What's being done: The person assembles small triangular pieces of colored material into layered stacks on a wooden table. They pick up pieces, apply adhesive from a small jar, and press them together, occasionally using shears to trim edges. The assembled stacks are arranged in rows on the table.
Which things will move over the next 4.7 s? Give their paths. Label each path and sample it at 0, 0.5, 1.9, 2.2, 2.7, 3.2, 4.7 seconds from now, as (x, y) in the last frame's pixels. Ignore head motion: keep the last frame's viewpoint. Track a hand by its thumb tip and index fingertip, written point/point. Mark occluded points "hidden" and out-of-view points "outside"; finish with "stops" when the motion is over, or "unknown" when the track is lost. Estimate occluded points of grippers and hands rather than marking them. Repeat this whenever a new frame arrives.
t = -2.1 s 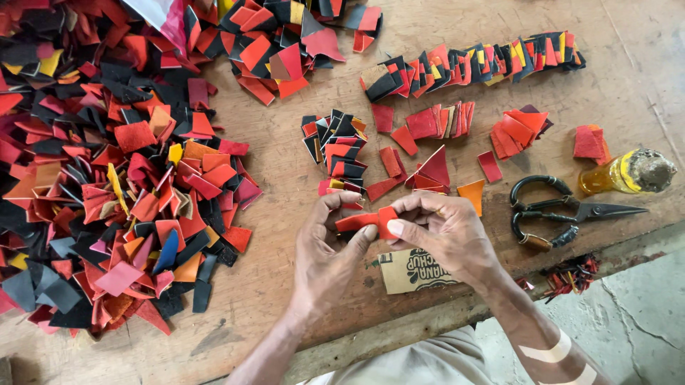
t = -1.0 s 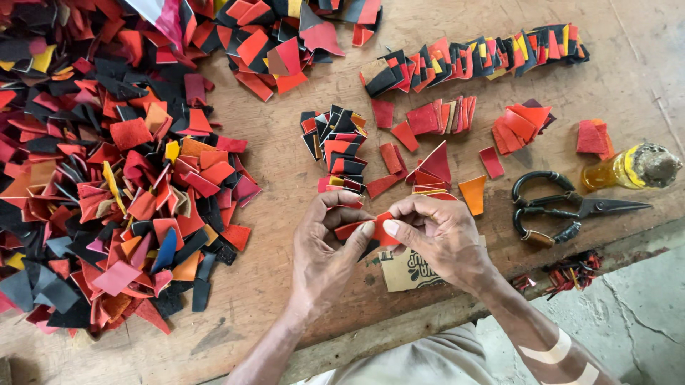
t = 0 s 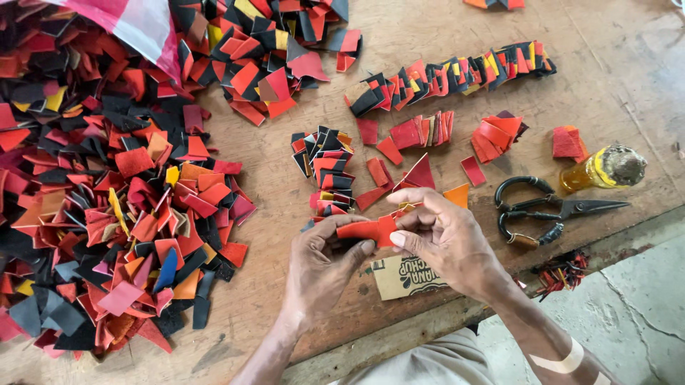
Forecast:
red and dark gray patchwork piece: (369, 231) (378, 251) (561, 36) stops
crimson and black patchwork piece: hidden hidden (321, 233) (320, 232) (328, 242) (319, 245) (330, 204)
left hand: (372, 244)/(370, 223) (396, 244)/(390, 242) (313, 251)/(308, 217) (316, 251)/(316, 218) (311, 247)/(319, 242) (321, 249)/(321, 233) (330, 205)/(327, 182)
right hand: (395, 237)/(389, 206) (402, 258)/(399, 241) (473, 186)/(468, 171) (454, 203)/(448, 188) (484, 196)/(480, 180) (476, 205)/(472, 193) (485, 191)/(482, 175)

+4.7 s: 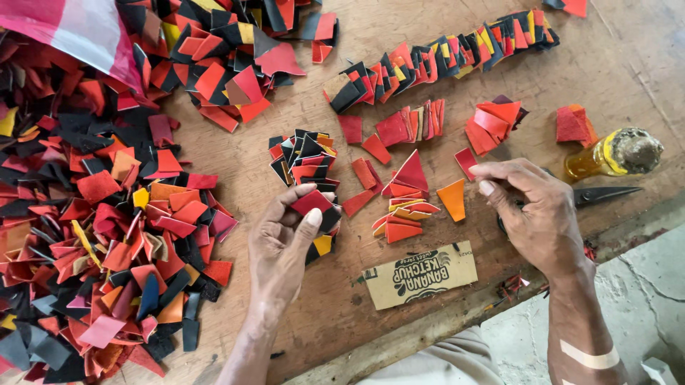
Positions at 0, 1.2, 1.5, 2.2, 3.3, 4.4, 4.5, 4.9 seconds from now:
crimson and black patchwork piece: (316, 210) (321, 222) (329, 219) (338, 224) (333, 227) (335, 229) (335, 227) (342, 227)
small red-orange piece: (359, 202) (360, 171) (360, 185) (360, 213) (357, 219) (356, 228) (357, 224) (363, 223)
left hand: (314, 211)/(311, 185) (296, 208)/(316, 201) (313, 215)/(320, 198) (325, 218)/(329, 195) (335, 223)/(334, 206) (342, 225)/(343, 212) (344, 226)/(343, 210) (351, 231)/(341, 201)
right hand: (482, 184)/(478, 166) (367, 181)/(379, 169) (366, 177)/(369, 170) (370, 221)/(364, 197) (365, 220)/(362, 204) (363, 227)/(357, 213) (365, 223)/(359, 210) (372, 224)/(369, 207)

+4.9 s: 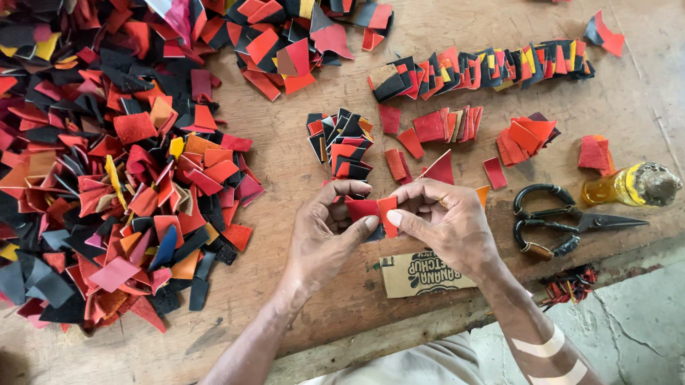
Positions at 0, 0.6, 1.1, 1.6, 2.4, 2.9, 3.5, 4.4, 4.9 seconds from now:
crimson and black patchwork piece: (364, 215) (362, 208) (360, 210) (364, 202) (367, 206) (372, 208) (371, 215) (602, 94) (602, 94)
small red-orange piece: (389, 214) (386, 203) (383, 205) (388, 198) (394, 206) (399, 209) (396, 212) (622, 91) (622, 91)
yellow and black patchwork piece: (348, 230) (348, 230) (348, 230) (348, 230) (348, 230) (348, 230) (348, 230) (348, 230) (327, 234)
left hand: (375, 219)/(368, 189) (378, 224)/(371, 187) (374, 223)/(364, 180) (372, 222)/(365, 186) (379, 219)/(382, 204) (377, 224)/(386, 215) (383, 228)/(384, 207) (330, 219)/(330, 200) (306, 243)/(314, 227)
right hand: (395, 217)/(393, 200) (400, 220)/(394, 194) (396, 222)/(393, 209) (396, 215)/(395, 202) (400, 220)/(392, 210) (401, 226)/(396, 218) (397, 230)/(394, 213) (553, 169)/(545, 135) (512, 264)/(500, 238)

